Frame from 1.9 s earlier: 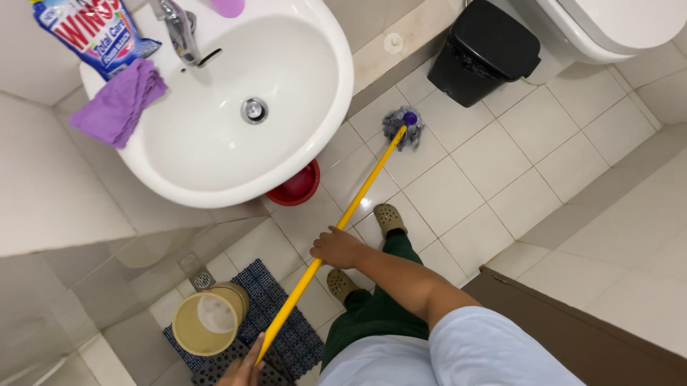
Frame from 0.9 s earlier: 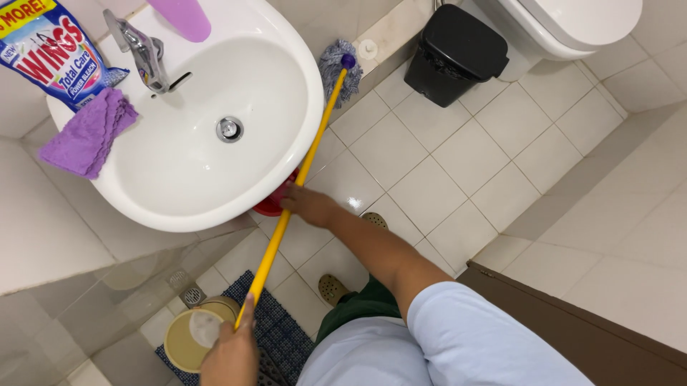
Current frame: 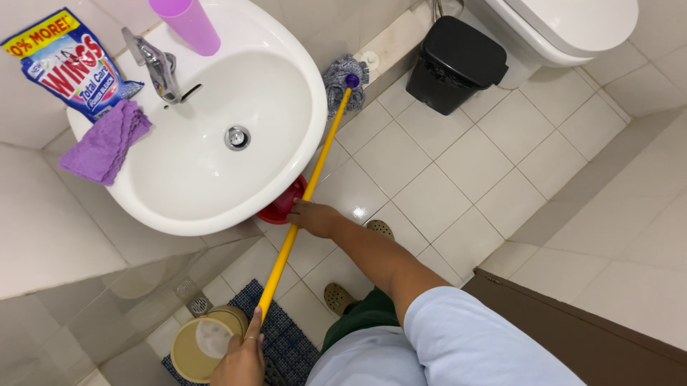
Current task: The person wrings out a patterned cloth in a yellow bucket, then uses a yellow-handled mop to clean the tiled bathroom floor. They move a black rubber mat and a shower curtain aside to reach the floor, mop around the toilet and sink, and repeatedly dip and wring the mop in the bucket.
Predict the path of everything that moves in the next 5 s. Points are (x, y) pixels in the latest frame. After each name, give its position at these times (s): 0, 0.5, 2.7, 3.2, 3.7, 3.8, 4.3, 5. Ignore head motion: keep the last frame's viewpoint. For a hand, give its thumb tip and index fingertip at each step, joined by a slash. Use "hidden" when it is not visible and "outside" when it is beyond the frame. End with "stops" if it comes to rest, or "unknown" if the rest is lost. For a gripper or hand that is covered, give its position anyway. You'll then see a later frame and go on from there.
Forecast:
yellow-handled mop: (308, 194) (298, 228) (302, 233) (317, 192) (307, 215) (309, 206) (300, 224) (343, 166)
left hand: (260, 341)/(256, 309) (235, 366)/(231, 341) unknown
right hand: (301, 226)/(289, 221) (293, 268)/(282, 263) (296, 283)/(284, 278) (314, 209)/(307, 205) (302, 245)/(292, 240) (304, 231)/(295, 227) (295, 253)/(285, 248) (343, 156)/(341, 141)

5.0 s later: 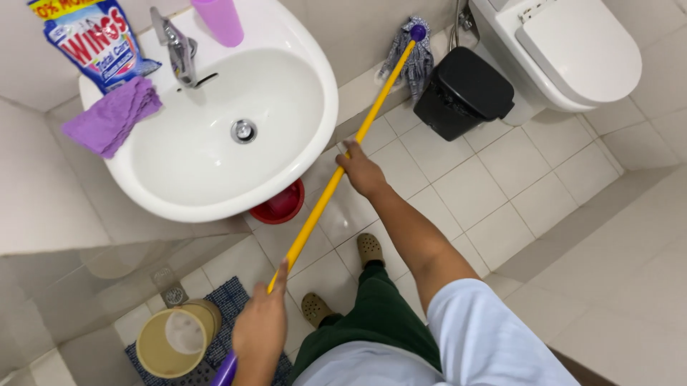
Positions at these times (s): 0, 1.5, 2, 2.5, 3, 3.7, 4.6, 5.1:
yellow-handled mop: (338, 175) (341, 183) (317, 270) (381, 244) (454, 211) (403, 264) (254, 332) (418, 234)
left hand: (275, 302)/(280, 260) (275, 314)/(277, 276) outside/(240, 377) (302, 349)/(315, 315) (416, 249)/(427, 227) (340, 331)/(359, 300) outside (420, 261)/(398, 229)
right hand: (339, 166)/(339, 152) (340, 194)/(334, 184) (311, 291)/(301, 281) (370, 262)/(367, 247) (441, 228)/(440, 208) (388, 278)/(386, 262) (263, 348)/(266, 329) (413, 233)/(415, 230)

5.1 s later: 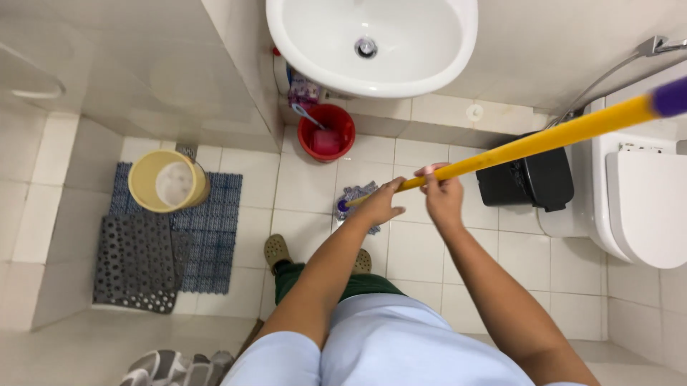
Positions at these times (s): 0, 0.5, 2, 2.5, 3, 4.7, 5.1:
yellow-handled mop: (421, 181) (425, 188) (182, 178) (143, 171) (159, 162) (246, 224) (240, 230)
left hand: (404, 210)/(402, 176) (425, 197)/(412, 192) (171, 205)/(160, 181) (150, 176)/(144, 169) (163, 168)/(160, 161) (188, 203)/(204, 204) (168, 207)/(177, 207)
right hand: (425, 169)/(425, 170) (466, 166)/(466, 169) (164, 175)/(168, 179) (118, 165)/(132, 160) (143, 151)/(152, 149) unknown

